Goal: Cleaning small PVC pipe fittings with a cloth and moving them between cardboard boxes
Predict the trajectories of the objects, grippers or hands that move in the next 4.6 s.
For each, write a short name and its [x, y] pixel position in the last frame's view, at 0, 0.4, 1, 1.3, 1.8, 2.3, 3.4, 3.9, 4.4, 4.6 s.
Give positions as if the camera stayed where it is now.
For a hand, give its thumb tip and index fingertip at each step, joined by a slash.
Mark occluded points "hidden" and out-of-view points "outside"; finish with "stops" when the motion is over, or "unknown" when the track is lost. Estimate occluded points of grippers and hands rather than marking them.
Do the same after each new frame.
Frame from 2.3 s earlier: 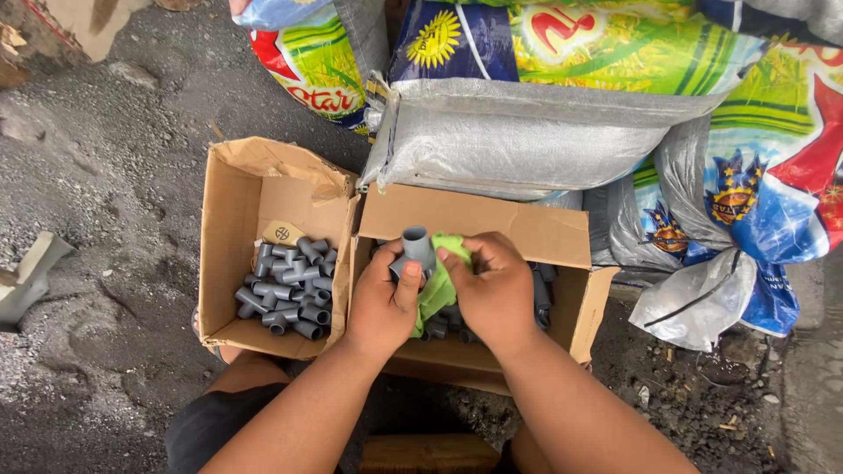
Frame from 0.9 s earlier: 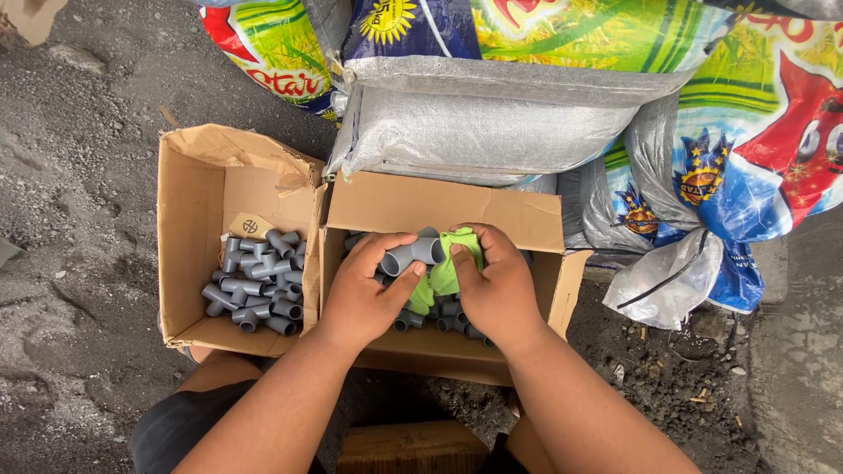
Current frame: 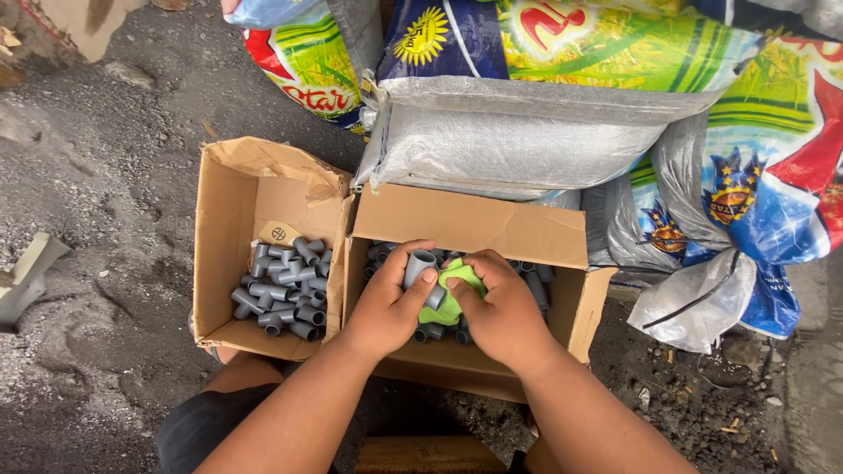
green cloth: [452, 290] [434, 324] [435, 299] [433, 301] [436, 303] [437, 298] [427, 323] [420, 316] [410, 309] [411, 317]
gray PVC tee fitting: [423, 275] [433, 295] [428, 275] [426, 272] [425, 275] [424, 284] [415, 263] [403, 263] [396, 258] [394, 256]
left hand: [425, 269]/[432, 244] [430, 271]/[443, 251] [424, 275]/[438, 251] [423, 272]/[436, 249] [421, 275]/[438, 255] [413, 273]/[428, 251] [406, 264]/[408, 231] [391, 259]/[389, 230] [380, 259]/[382, 230] [382, 257]/[379, 229]
right hand: [458, 279]/[454, 273] [454, 298]/[441, 285] [441, 305]/[439, 296] [439, 306]/[433, 296] [439, 308]/[435, 295] [443, 297]/[441, 288] [452, 275]/[423, 292] [417, 318]/[410, 300] [404, 319]/[405, 300] [407, 315]/[410, 319]

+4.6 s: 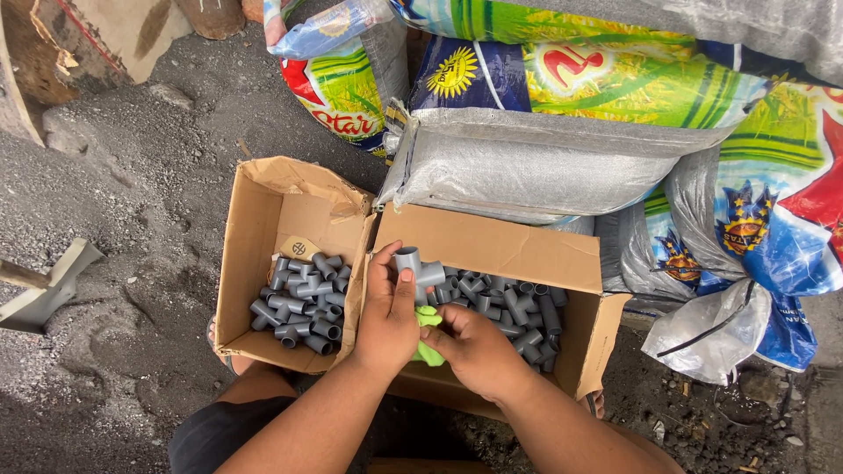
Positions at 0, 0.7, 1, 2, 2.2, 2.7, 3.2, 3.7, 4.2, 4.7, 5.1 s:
green cloth: [428, 332] [449, 309] [455, 332] [456, 309] [450, 327] [435, 320] [428, 327] [434, 321] [442, 317] [442, 316] [432, 316]
gray PVC tee fitting: [415, 271] [428, 280] [431, 279] [439, 285] [432, 286] [426, 313] [430, 312] [419, 319] [418, 313] [416, 325] [407, 314]
left hand: [404, 272]/[401, 245] [418, 281]/[406, 256] [420, 282]/[413, 253] [441, 294]/[443, 261] [432, 287]/[427, 256] [425, 283]/[445, 284] [430, 294]/[444, 290] [428, 296]/[423, 283] [416, 278]/[419, 270] [422, 296]/[414, 285] [425, 308]/[414, 292]
right hand: [424, 329]/[427, 334] [457, 298]/[456, 287] [462, 301]/[457, 292] [464, 293]/[460, 290] [457, 303]/[452, 299] [442, 328]/[439, 310] [434, 333]/[429, 316] [438, 325]/[436, 316] [447, 306]/[448, 293] [440, 319]/[442, 309] [429, 325]/[435, 324]

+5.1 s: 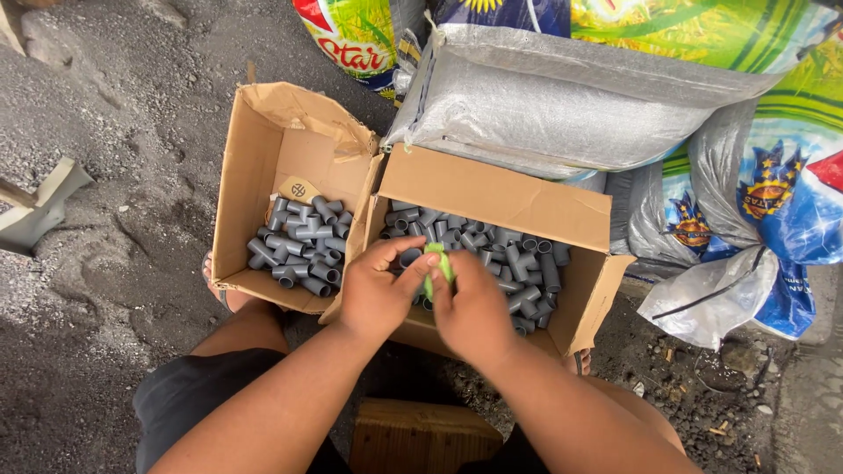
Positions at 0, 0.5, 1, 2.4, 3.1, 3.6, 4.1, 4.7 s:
green cloth: [437, 265] [413, 274] [407, 286] [707, 316] [715, 343] [701, 345] [605, 308] [498, 266]
gray PVC tee fitting: [412, 261] [394, 267] [386, 269] hidden hidden hidden hidden hidden
gray PVC tee fitting: hidden hidden hidden hidden hidden [454, 262] [529, 262] [479, 236]
left hand: [432, 255]/[421, 239] [372, 244]/[393, 250] [369, 248]/[385, 255] [469, 321]/[465, 310] [484, 300]/[492, 272] [484, 300]/[479, 269] [532, 281]/[520, 233] [475, 265]/[469, 211]
right hand: [434, 273]/[440, 273] [414, 293]/[420, 285] [406, 297]/[413, 289] [760, 305]/[767, 296] [763, 332]/[767, 325] [742, 331]/[742, 319] [610, 276]/[613, 267] [505, 269]/[504, 244]

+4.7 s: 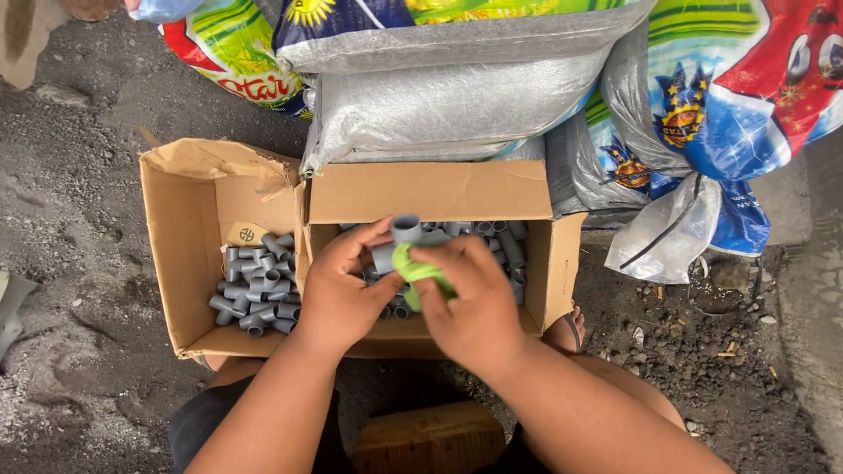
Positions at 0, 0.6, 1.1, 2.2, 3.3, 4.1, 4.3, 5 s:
green cloth: [418, 273] [426, 245] [412, 252] [398, 259] [401, 252] [417, 250] [406, 252] [413, 267]
gray PVC tee fitting: [403, 242] [398, 231] [397, 234] [391, 243] [405, 230] [397, 221] [400, 218] [394, 234]
left hand: [407, 273]/[386, 221] [391, 230]/[407, 222] [380, 227]/[403, 224] [350, 228]/[391, 220] [404, 258]/[395, 199] [397, 243]/[390, 226] [391, 245]/[387, 240] [390, 256]/[380, 266]
right hand: [429, 272]/[414, 251] [430, 245]/[432, 229] [415, 256]/[413, 243] [409, 261]/[400, 247] [413, 253]/[398, 236] [429, 228]/[422, 218] [411, 245]/[405, 234] [423, 249]/[418, 240]

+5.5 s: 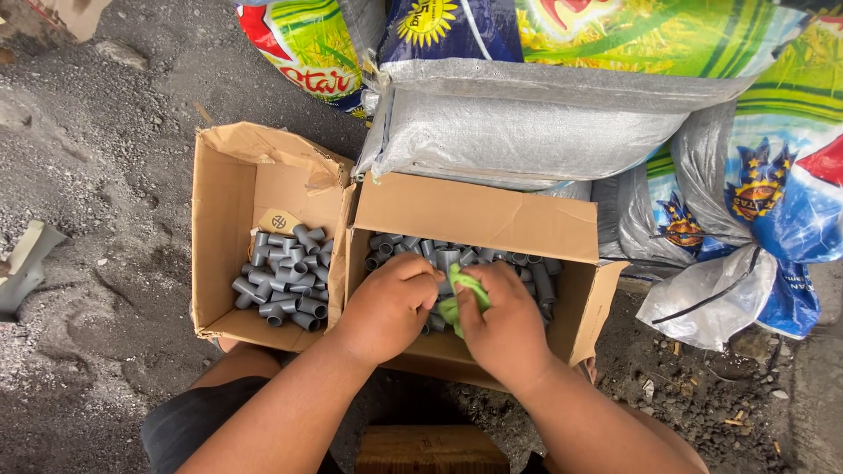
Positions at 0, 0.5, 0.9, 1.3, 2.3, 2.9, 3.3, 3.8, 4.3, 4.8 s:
gray PVC tee fitting: [445, 270] [434, 264] [433, 258] [433, 255] [443, 249] [432, 252] [436, 273] [441, 265] [430, 278] [429, 277]
left hand: [431, 289]/[419, 309] [427, 286]/[409, 302] [429, 269]/[403, 269] [402, 242]/[410, 242] [439, 268]/[440, 255] [420, 255]/[435, 251] [419, 259]/[444, 249] [423, 258]/[438, 239] [407, 254]/[447, 257] [412, 257]/[436, 279]
right hand: [466, 283]/[461, 275] [455, 285]/[456, 275] [461, 275]/[464, 258] [460, 277]/[457, 262] [475, 286]/[462, 266] [480, 275]/[471, 258] [474, 274]/[467, 258] [474, 271]/[472, 257] [459, 292]/[460, 277] [454, 298]/[456, 281]

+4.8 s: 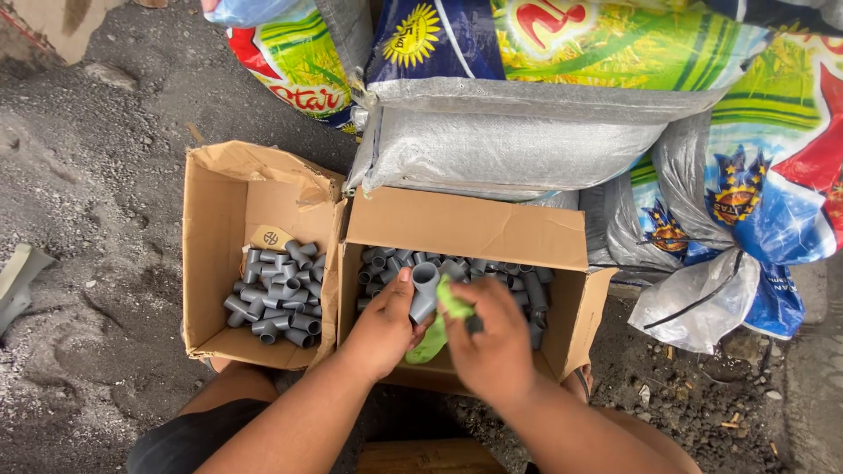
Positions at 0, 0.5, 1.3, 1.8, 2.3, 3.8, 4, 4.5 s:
green cloth: [441, 316] [432, 302] [433, 325] [432, 329] [426, 335] [632, 322] [650, 317] [632, 312]
gray PVC tee fitting: [423, 290] [407, 290] [409, 295] [409, 301] [400, 320] hidden hidden hidden
left hand: [405, 271]/[429, 292] [388, 281]/[424, 296] [392, 274]/[421, 308] [390, 292]/[421, 312] [379, 311]/[416, 324] [432, 353]/[423, 332] [462, 346]/[454, 319] [472, 343]/[470, 324]
right hand: [448, 311]/[449, 294] [435, 314]/[421, 294] [440, 303]/[449, 287] [444, 295]/[446, 321] [429, 313]/[430, 342] [720, 264]/[678, 269] [729, 271]/[693, 271] [690, 266]/[666, 271]

